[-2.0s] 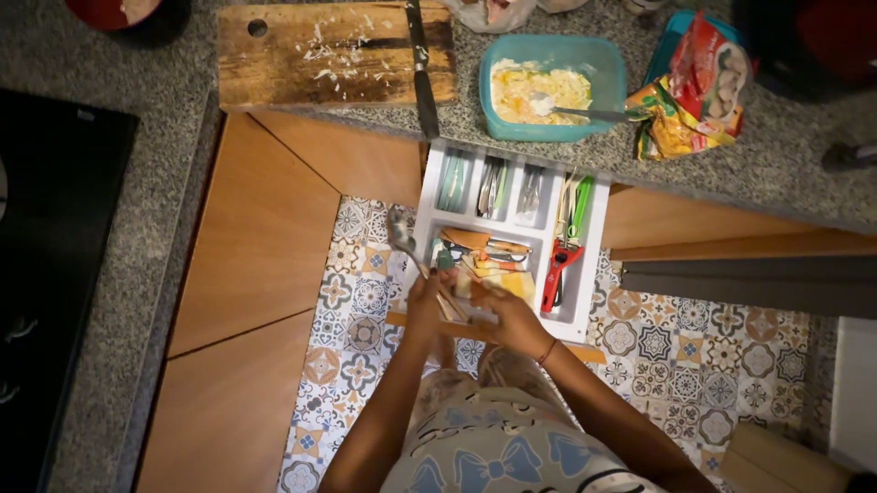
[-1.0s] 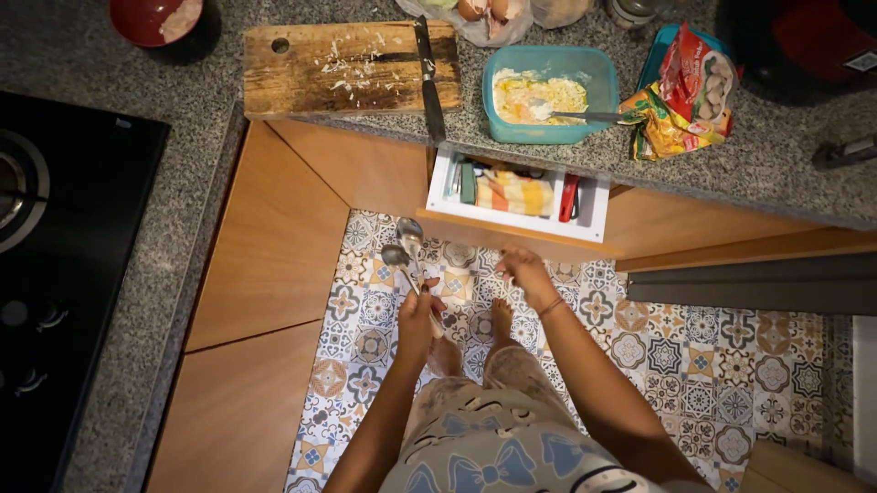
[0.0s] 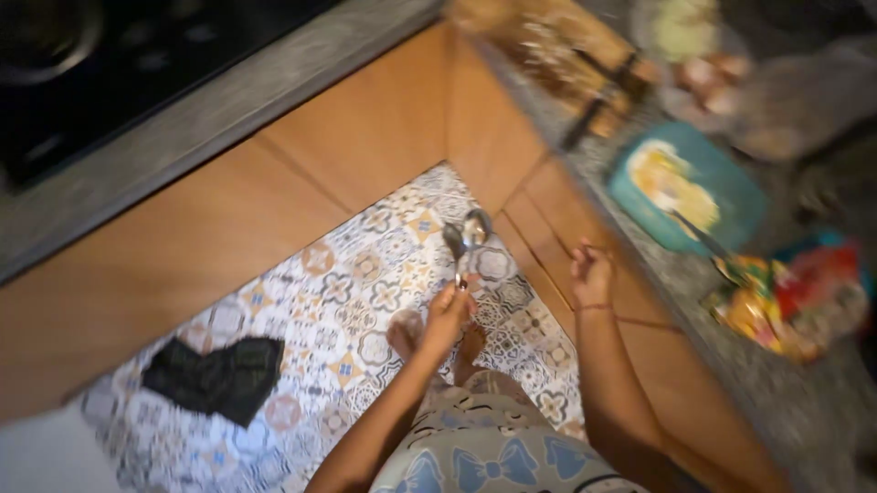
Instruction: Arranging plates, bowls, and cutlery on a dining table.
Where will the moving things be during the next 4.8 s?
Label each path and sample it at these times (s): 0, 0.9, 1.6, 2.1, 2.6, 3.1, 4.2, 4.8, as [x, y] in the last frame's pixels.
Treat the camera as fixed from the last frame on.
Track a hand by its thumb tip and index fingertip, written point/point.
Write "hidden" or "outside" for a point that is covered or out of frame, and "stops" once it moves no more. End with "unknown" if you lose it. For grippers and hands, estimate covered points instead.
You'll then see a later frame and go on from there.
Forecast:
long-handled steel spoon: [469, 253] [379, 471] outside outside outside outside outside outside
shorter steel spoon: [458, 267] outside outside outside outside outside outside outside
left hand: [463, 293]/[474, 280] outside outside outside outside outside outside outside
right hand: [588, 247]/[594, 243] outside outside outside outside outside outside outside

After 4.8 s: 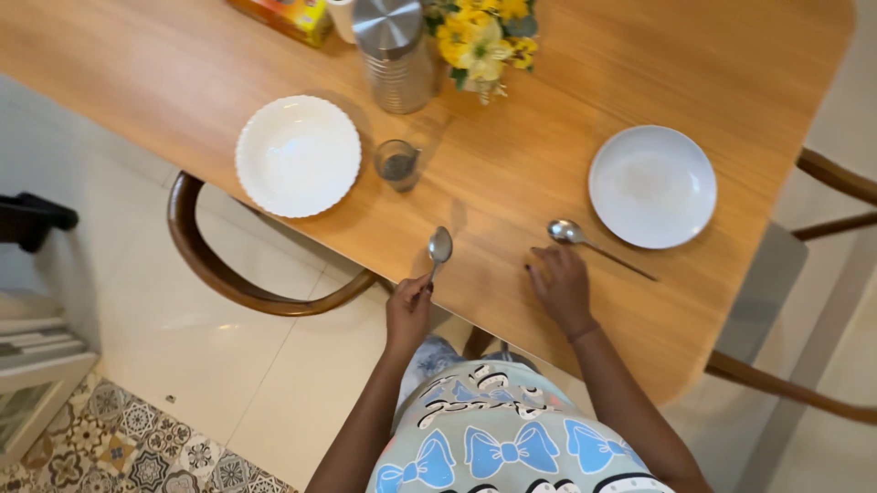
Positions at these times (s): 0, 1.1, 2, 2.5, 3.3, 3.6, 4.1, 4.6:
shorter steel spoon: [432, 270] [379, 181] [387, 154] [405, 168] [405, 168] [405, 168] [405, 168] hidden
small drinking glass: [397, 163] [451, 178] [488, 194] [565, 163] [593, 150] [593, 150] hidden hidden
left hand: [430, 290]/[433, 275] [378, 203]/[378, 189] [398, 188]/[397, 174] [526, 187]/[538, 160] [524, 216]/[519, 189] [471, 268]/[460, 244] [335, 405]/[306, 393] outside
right hand: [531, 268]/[536, 253] [420, 177]/[449, 154] [464, 202]/[498, 175] [543, 177]/[580, 149] [581, 200]/[616, 180] [495, 249]/[508, 222] [344, 365]/[329, 346] [204, 488]/[192, 492]

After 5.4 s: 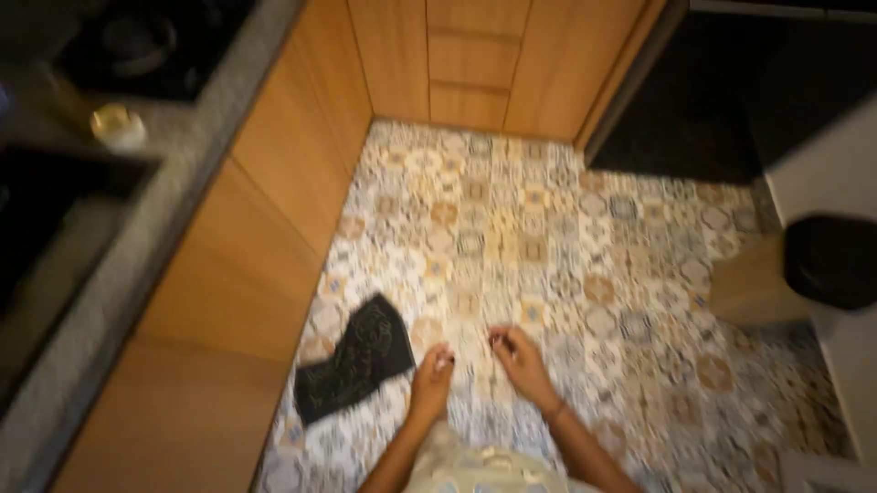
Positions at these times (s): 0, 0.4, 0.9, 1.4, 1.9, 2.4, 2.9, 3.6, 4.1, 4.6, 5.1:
cutlery drawer with wooden front: [480, 14] [480, 14] [480, 14] [480, 14] [480, 14] outside outside [376, 20] [383, 8] stops
left hand: [449, 360]/[445, 342] [444, 257]/[445, 238] [393, 196]/[392, 184] [402, 135]/[399, 129] [415, 116]/[403, 100] [409, 104]/[399, 84] [405, 119]/[401, 111] [405, 160]/[402, 163] [411, 147]/[402, 143] [409, 135]/[404, 127] [403, 134]/[396, 128]
right hand: [494, 352]/[490, 341] [481, 254]/[478, 245] [427, 169]/[423, 162] [414, 124]/[416, 111] [429, 111]/[436, 84] [428, 95]/[424, 71] [418, 110]/[419, 102] [418, 150]/[427, 149] [385, 103]/[389, 93] [391, 108]/[399, 112] [403, 107]/[406, 108]

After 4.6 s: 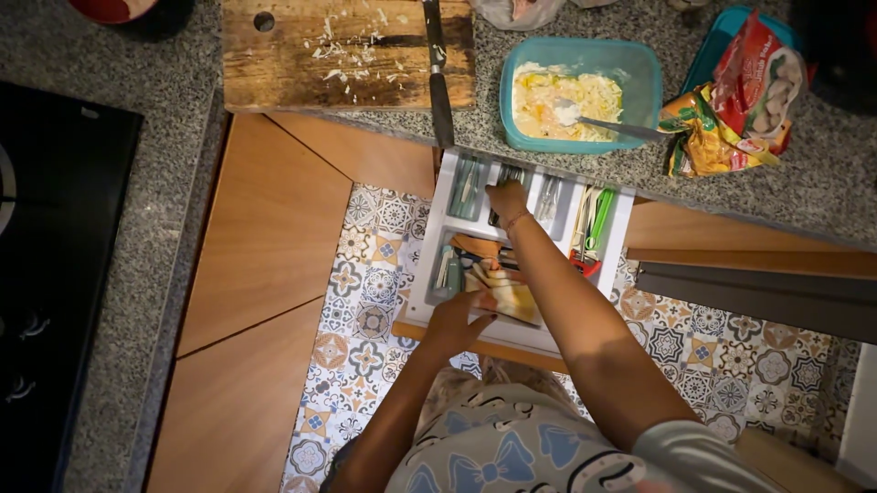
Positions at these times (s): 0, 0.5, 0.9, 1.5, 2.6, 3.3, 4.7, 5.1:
cutlery drawer with wooden front: [513, 263] [513, 263] [513, 263] [513, 263] [494, 259] [522, 226] [473, 194] hidden
shiny steel fork: hidden [508, 200] [497, 202] [505, 201] [416, 269] [412, 270] [364, 373] outside
darker steel fork: hidden hidden hidden hidden [401, 261] [404, 259] [349, 387] outside
left hand: [491, 320]/[489, 294] [484, 310]/[477, 284] [482, 298]/[473, 277] [479, 303]/[473, 282] [414, 264]/[423, 264] [420, 269]/[424, 257] [364, 382]/[362, 367] outside
right hand: [485, 187]/[495, 193] [502, 196]/[507, 201] [492, 216]/[491, 217] [501, 202]/[499, 200] [474, 328]/[475, 300] [517, 268]/[515, 257] [385, 320]/[372, 325] outside

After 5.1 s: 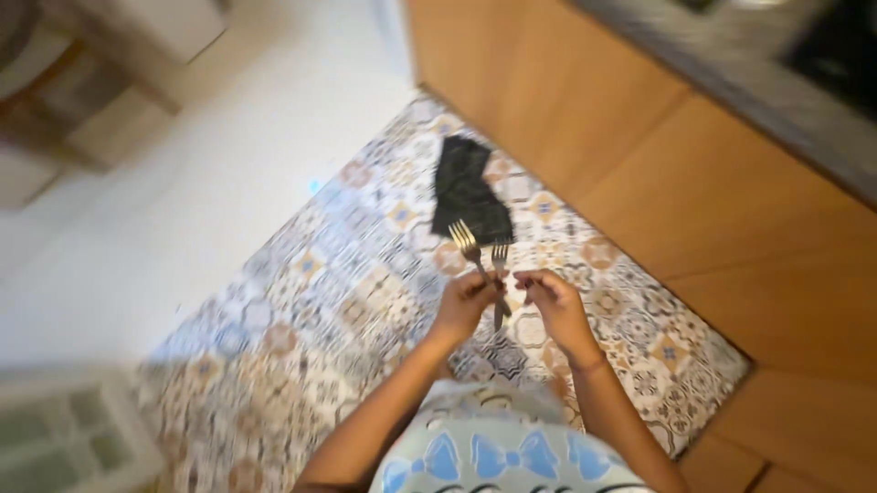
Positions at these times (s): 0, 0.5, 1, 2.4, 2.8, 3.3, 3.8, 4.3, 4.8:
shiny steel fork: [499, 281] [376, 255] [289, 179] outside outside outside outside outside outside
darker steel fork: [481, 267] [338, 253] [234, 161] outside outside outside outside outside outside
left hand: [497, 295]/[501, 292] [371, 262]/[379, 258] [282, 180]/[291, 173] outside outside outside outside outside outside
right hand: [532, 291]/[521, 284] [407, 279]/[397, 277] [307, 186]/[306, 193] outside outside outside outside outside outside

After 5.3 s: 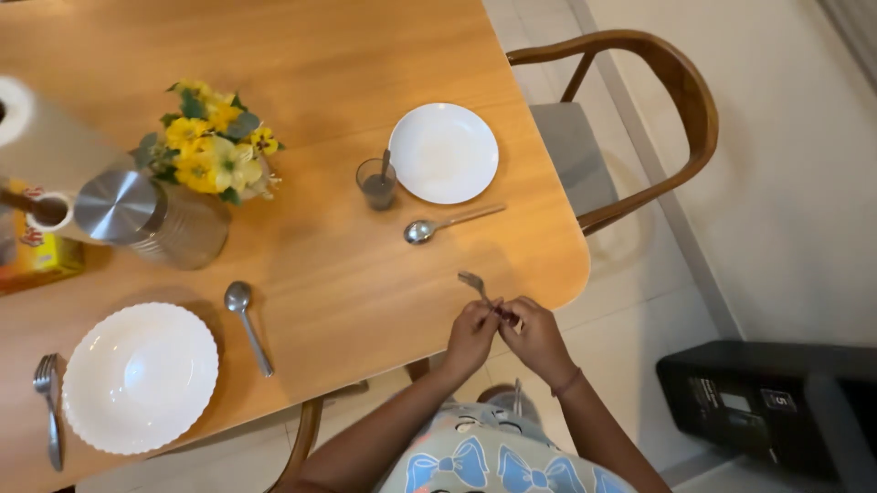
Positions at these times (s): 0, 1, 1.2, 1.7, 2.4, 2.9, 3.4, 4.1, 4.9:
darker steel fork: [486, 299] [469, 74] [452, 58] [434, 54] [448, 29] hidden hidden hidden hidden
left hand: [496, 316]/[502, 317] [496, 144]/[467, 140] [493, 133]/[463, 126] [504, 134]/[475, 128] [514, 212]/[485, 203] [500, 466]/[472, 490] outside outside outside
right hand: [499, 324]/[500, 317] [483, 107]/[482, 100] [463, 84]/[466, 80] [449, 75]/[450, 70] [523, 220]/[514, 216] [499, 458]/[483, 466] outside outside outside

